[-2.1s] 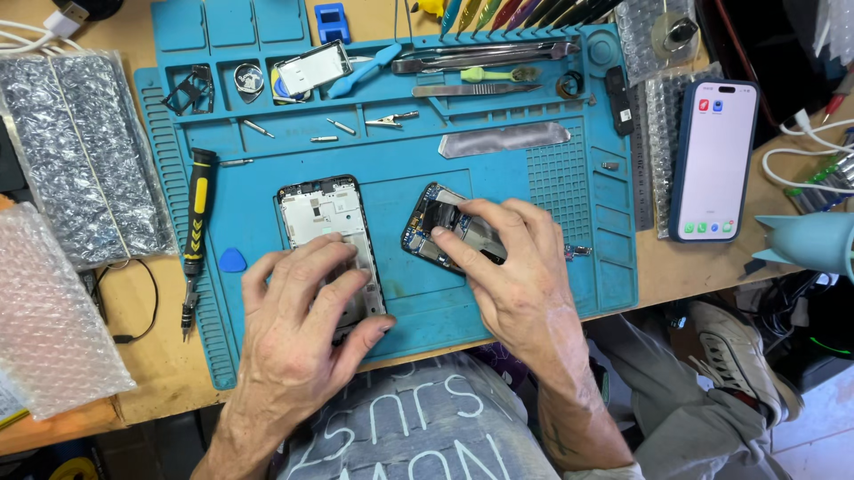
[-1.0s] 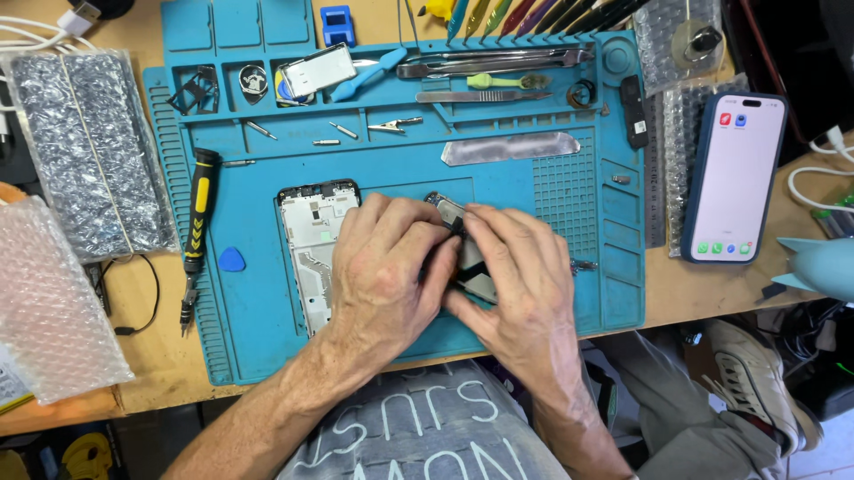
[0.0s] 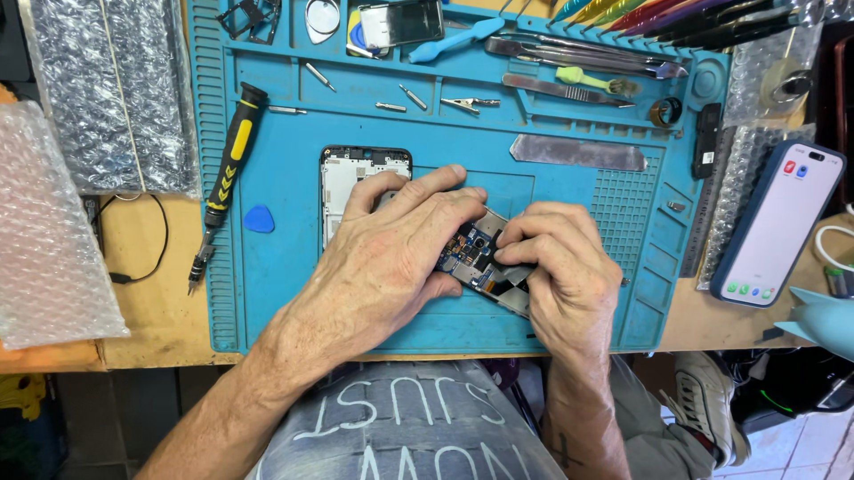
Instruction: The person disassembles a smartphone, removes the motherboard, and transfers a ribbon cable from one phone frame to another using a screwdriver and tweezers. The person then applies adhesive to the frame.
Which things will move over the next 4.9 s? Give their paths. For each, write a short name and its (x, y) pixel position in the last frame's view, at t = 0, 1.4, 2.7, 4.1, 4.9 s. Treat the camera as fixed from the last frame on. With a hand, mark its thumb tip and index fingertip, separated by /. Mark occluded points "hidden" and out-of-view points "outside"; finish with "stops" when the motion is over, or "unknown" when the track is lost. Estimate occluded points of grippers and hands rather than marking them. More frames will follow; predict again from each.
black and yellow screwdriver: (227, 180) (227, 180) (233, 193) (458, 369) (59, 252)
left hand: (456, 303)/(478, 207) (428, 279)/(476, 216) (235, 244)/(207, 216) (494, 340)/(502, 326) (144, 232)/(109, 218)
right hand: (546, 263)/(503, 260) (547, 279)/(510, 270) (550, 296)/(516, 308) (565, 304)/(534, 307) (438, 218)/(450, 234)

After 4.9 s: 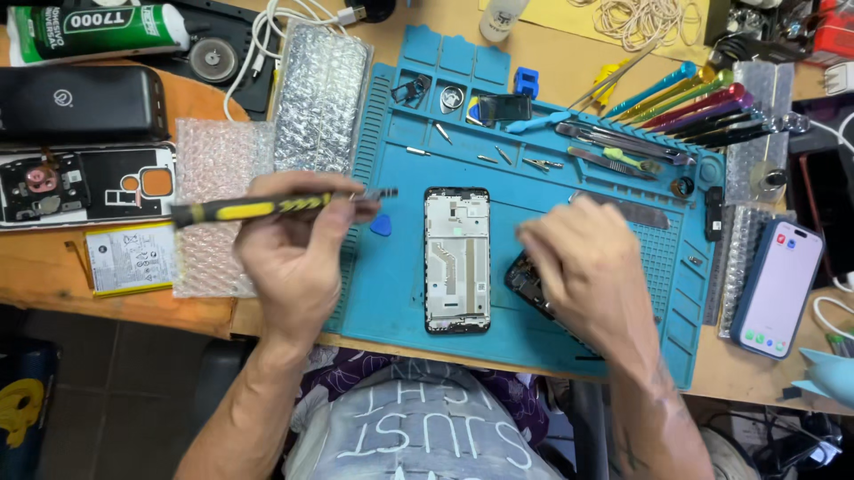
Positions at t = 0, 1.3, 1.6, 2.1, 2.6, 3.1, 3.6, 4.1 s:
black and yellow screwdriver: (283, 205) (288, 215) (368, 236) (403, 263) (443, 287) (498, 340) (500, 333) (571, 348)
small silver screwdriver bit: (418, 152) hidden (474, 297) (523, 318) (545, 312) (563, 307) (565, 301) hidden
left hand: (347, 198)/(332, 184) (300, 222)/(319, 206) (378, 247)/(393, 230) (423, 279)/(435, 267) (491, 307)/(495, 304) (540, 322)/(543, 323) (549, 319)/(543, 315) (599, 322)/(576, 315)
right hand: (522, 232)/(528, 247) (479, 208)/(475, 219) (480, 299)/(491, 302) (522, 321)/(529, 324) (546, 337)/(547, 339) (594, 314)/(592, 308) (596, 312)/(594, 308) (624, 394)/(625, 379)

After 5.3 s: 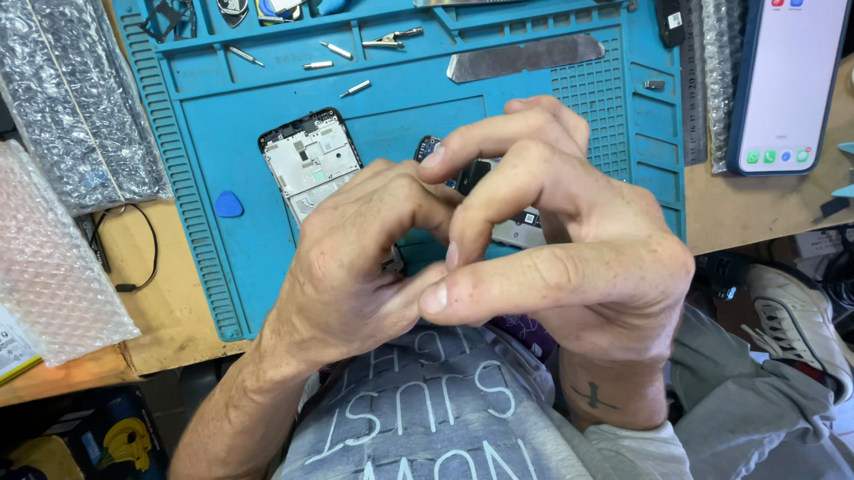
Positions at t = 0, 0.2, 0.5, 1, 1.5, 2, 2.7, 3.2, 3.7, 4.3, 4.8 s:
black and yellow screwdriver: (460, 261) (461, 258) (379, 237) (364, 235) (379, 245) (475, 277) (401, 248) (290, 212) (314, 204) (304, 198) (299, 191)
phone frame with black ribbon cable: (507, 204) (507, 204) (507, 204) (507, 204) (507, 204) (507, 204) (495, 198) (486, 194) (490, 200) (486, 197) (482, 197)
blue motherboard with black flap: (451, 173) (451, 173) (451, 173) (451, 173) (451, 173) (451, 173) (444, 182) (439, 188) (446, 193) stops
small silver screwdriver bit: hidden hidden hidden hidden hidden hidden hidden (401, 255) (396, 253) (392, 246) (387, 242)
left hand: (471, 264)/(450, 244) (467, 252)/(459, 241) (422, 238)/(416, 211) (404, 241)/(391, 218) (415, 245)/(403, 225) (471, 277)/(481, 212) (447, 253)/(432, 224) (307, 221)/(299, 198) (335, 216)/(334, 196) (322, 208)/(322, 189) (317, 199)/(316, 185)
right hand: (458, 279)/(430, 296) (483, 351)/(429, 310) (510, 215)/(463, 192) (473, 223)/(468, 212) (487, 217)/(478, 210) (480, 287)/(410, 312) (508, 210)/(417, 194) (460, 212)/(474, 170) (474, 183)/(460, 167) (478, 180)/(464, 163) (480, 182)/(468, 164)

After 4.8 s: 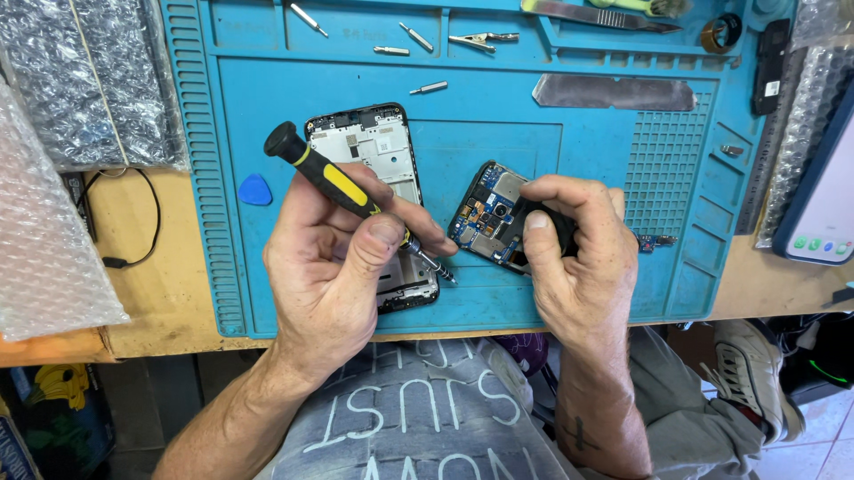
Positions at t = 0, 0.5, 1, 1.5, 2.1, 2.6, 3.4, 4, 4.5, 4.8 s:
black and yellow screwdriver: (363, 204) (357, 206) (338, 207) (360, 199) (383, 193) (395, 198) (428, 239) (440, 276) (491, 341) (457, 342)
blue motherboard with black flap: (496, 216) (494, 216) (490, 214) (491, 223) (493, 228) (511, 229) (571, 240) (713, 251) (679, 171) (595, 136)
small silver screwdriver bit: (454, 281) (449, 282) (438, 280) (430, 277) (431, 283) hidden hidden hidden hidden hidden
left hand: (387, 221)/(380, 197) (382, 225)/(371, 198) (363, 228)/(357, 200) (385, 218)/(381, 192) (407, 208)/(402, 198) (422, 213)/(425, 210) (454, 262)/(462, 252) (458, 294)/(464, 260) (498, 347)/(506, 323) (467, 350)/(480, 321)
right hand: (540, 215)/(530, 193) (531, 211)/(532, 186) (471, 266)/(531, 157) (530, 202)/(507, 183) (538, 208)/(524, 185) (551, 208)/(549, 181) (614, 240)/(596, 226) (772, 233)/(742, 221) (721, 147)/(706, 141) (614, 95)/(593, 106)

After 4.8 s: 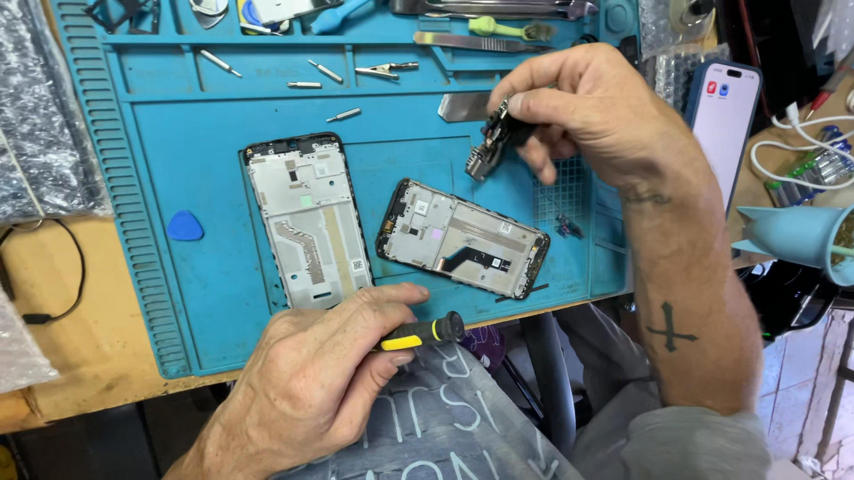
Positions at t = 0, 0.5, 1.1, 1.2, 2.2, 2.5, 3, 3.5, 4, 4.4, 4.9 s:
black and yellow screwdriver: (390, 340) (373, 327) (360, 327) (354, 328) (232, 345) (201, 363) (132, 290) (130, 277) (130, 279) (156, 249) (220, 301)
blue motherboard with black flap: (494, 141) (529, 163) stops
flat metal pry blade: (480, 105) (480, 105) (510, 106) (511, 107) (521, 93) (519, 16) stops
left hand: (399, 346)/(410, 318) (383, 335)/(397, 305) (373, 333)/(379, 307) (367, 335)/(376, 303) (265, 345)/(268, 296) (241, 358)/(248, 315) (138, 311)/(173, 276) (137, 299)/(164, 260) (145, 297)/(169, 257) (186, 253)/(136, 199) (233, 283)/(212, 249)
right hand: (504, 105)/(489, 116) (545, 118)/(532, 132) (562, 76)/(575, 89) (568, 87)/(576, 92) (564, 100)/(576, 103) (574, 36)/outside (486, 266)/(498, 243) (431, 270)/(445, 241) (432, 269)/(444, 268) (454, 277)/(481, 253) (481, 266)/(489, 225)

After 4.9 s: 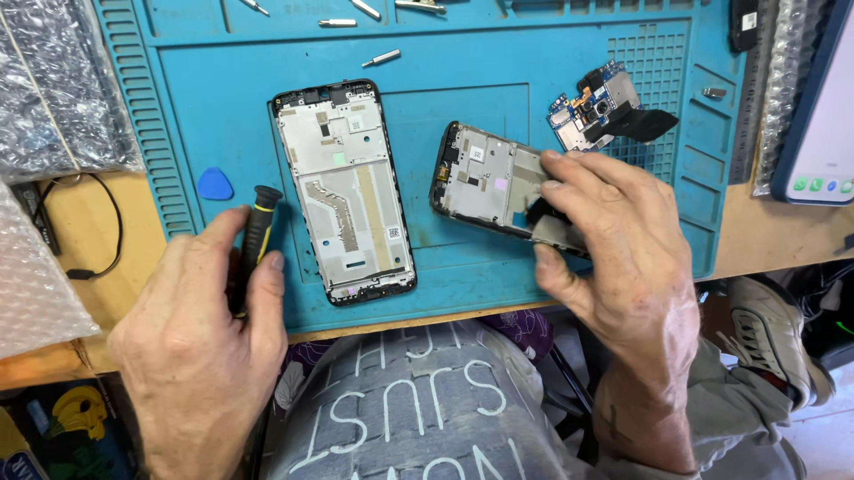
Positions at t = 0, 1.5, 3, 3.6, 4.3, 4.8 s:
phone frame with black ribbon cable: (523, 191) (523, 183) (431, 179) (423, 177) (416, 178) (424, 180)
silver phone frame with green sticker: (343, 192) (343, 192) (348, 180) (347, 177) (339, 175) (337, 177)
left hand: (264, 249)/(242, 212) (450, 212)/(455, 203) (376, 309)/(398, 283) (378, 306)/(399, 287) (366, 303)/(391, 280) (363, 303)/(391, 278)
right hand: (536, 238)/(548, 190) (525, 252)/(533, 201) (421, 222)/(425, 229) (429, 219)/(429, 227) (426, 226)/(436, 225) (434, 224)/(441, 230)

